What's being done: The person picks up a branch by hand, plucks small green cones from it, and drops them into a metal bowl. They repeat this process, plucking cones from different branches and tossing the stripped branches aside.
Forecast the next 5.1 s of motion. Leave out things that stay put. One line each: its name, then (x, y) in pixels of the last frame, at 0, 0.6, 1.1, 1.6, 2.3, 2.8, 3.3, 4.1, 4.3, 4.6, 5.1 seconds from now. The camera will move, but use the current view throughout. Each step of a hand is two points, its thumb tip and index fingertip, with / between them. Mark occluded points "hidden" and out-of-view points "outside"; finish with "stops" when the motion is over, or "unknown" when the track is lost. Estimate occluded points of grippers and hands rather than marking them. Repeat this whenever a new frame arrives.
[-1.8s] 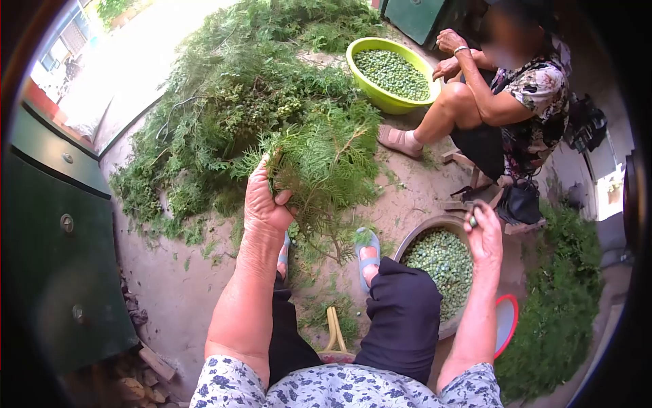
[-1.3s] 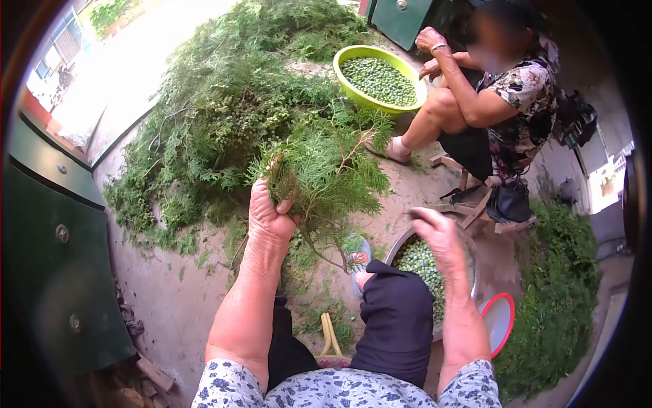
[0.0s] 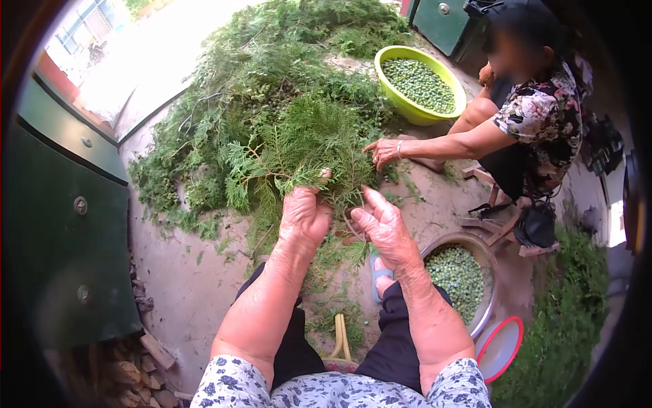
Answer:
leafy cypress branch: (311, 153) (297, 154) (300, 166) (322, 327) hidden hidden hidden hidden hidden hidden hidden
cypress branch with green cones: hidden hidden hidden (351, 156) (351, 156) (351, 156) (351, 156) (351, 156) (347, 162) (333, 168) (287, 156)
small cypress sprig with cones: hidden hidden hidden hidden (340, 184) (340, 184) (333, 200) (335, 232) stops
left hand: (323, 170)/(321, 163) (325, 169)/(322, 164) (307, 167)/(314, 164) (279, 179)/(286, 178) (223, 176)/(232, 174) (255, 176)/(262, 174) (279, 179)/(286, 178) (291, 185)/(296, 183) (297, 182)/(303, 182) (284, 180)/(289, 178) (264, 179)/(266, 171)
right hand: (352, 212)/(355, 188) (336, 227)/(337, 209) (343, 227)/(342, 213) (350, 309)/(349, 304) (354, 204)/(354, 202) (360, 174)/(363, 169) (341, 207)/(346, 203) (360, 175)/(366, 164) (348, 191)/(358, 184) (351, 186)/(351, 186) (329, 178)/(336, 175)

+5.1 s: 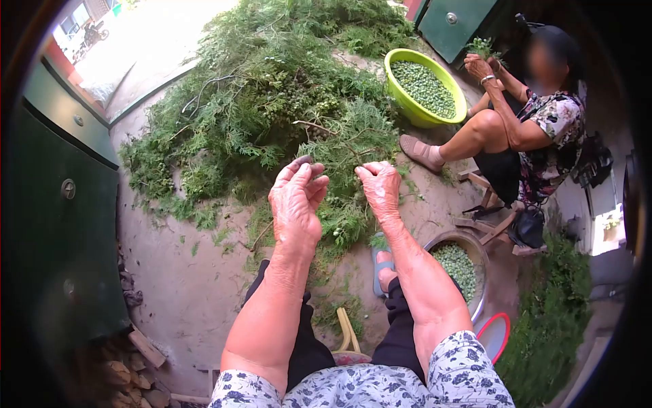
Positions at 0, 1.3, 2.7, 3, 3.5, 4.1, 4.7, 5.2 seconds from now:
cypress branch with green cones: (354, 143) (409, 167) (465, 191) (466, 188) (451, 196) (464, 199) (506, 199) (497, 195)
small green cone: hidden hidden (460, 152) (489, 213) hidden hidden hidden hidden
left hand: (305, 165)/(304, 158) (349, 153)/(344, 145) (383, 164)/(386, 164) (389, 155)/(389, 153) (370, 146)/(374, 148) (365, 150)/(351, 112) (415, 210)/(415, 204) (417, 192)/(415, 190)
right hand: (357, 171)/(363, 168) (365, 196)/(361, 204) (460, 154)/(459, 143) (491, 213)/(489, 205) (444, 195)/(453, 180) (411, 185)/(407, 190) (447, 168)/(433, 166) (446, 157)/(425, 157)

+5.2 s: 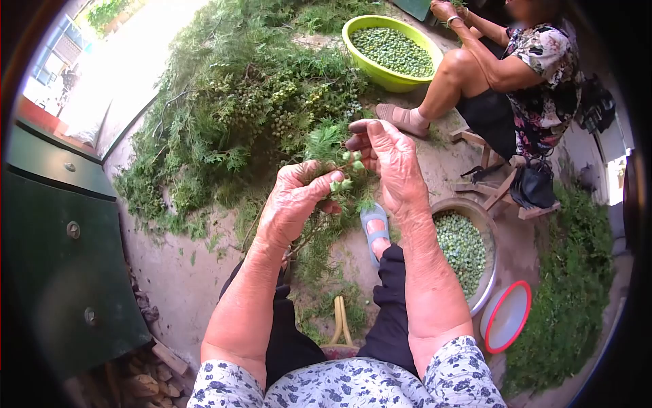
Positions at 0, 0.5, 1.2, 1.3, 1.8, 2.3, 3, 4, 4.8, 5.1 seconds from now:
cypress branch with green cones: (328, 184) (322, 185) (317, 191) (318, 192) (310, 202) (310, 214) (333, 205) (315, 216) (316, 162) (315, 162)
left hand: (339, 175)/(343, 172) (332, 170)/(335, 168) (325, 165)/(325, 163) (322, 164)/(323, 162) (306, 153)/(310, 152) (301, 151)/(296, 151) (320, 161)/(321, 160) (278, 149)/(299, 143) (278, 152)/(268, 150) (281, 155)/(278, 176)
right hand: (370, 124)/(351, 129) (340, 168)/(333, 146) (339, 159)/(333, 153) (344, 152)/(337, 149) (317, 179)/(313, 165) (303, 184)/(304, 173) (379, 163)/(380, 159) (325, 199)/(338, 224) (316, 177)/(320, 174) (313, 181)/(316, 174)

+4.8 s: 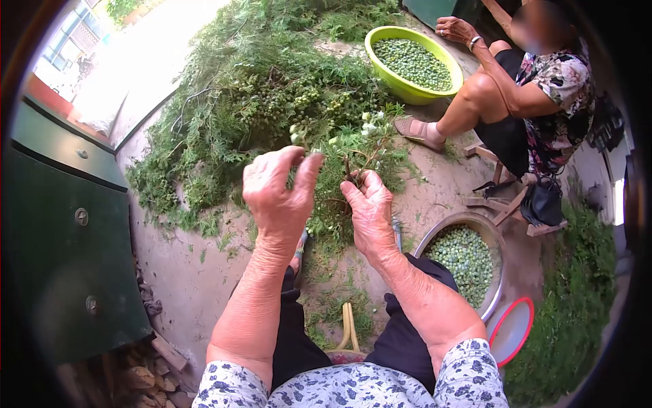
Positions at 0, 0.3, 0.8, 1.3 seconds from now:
cypress branch with green cones: (344, 168) (344, 169) (345, 169) (315, 171)
left hand: (312, 156)/(303, 152) (311, 159)/(305, 179) (325, 165)/(326, 170) (308, 155)/(305, 145)
right hand: (343, 183)/(347, 181) (341, 186)/(344, 180) (340, 190)/(344, 182) (323, 203)/(322, 191)

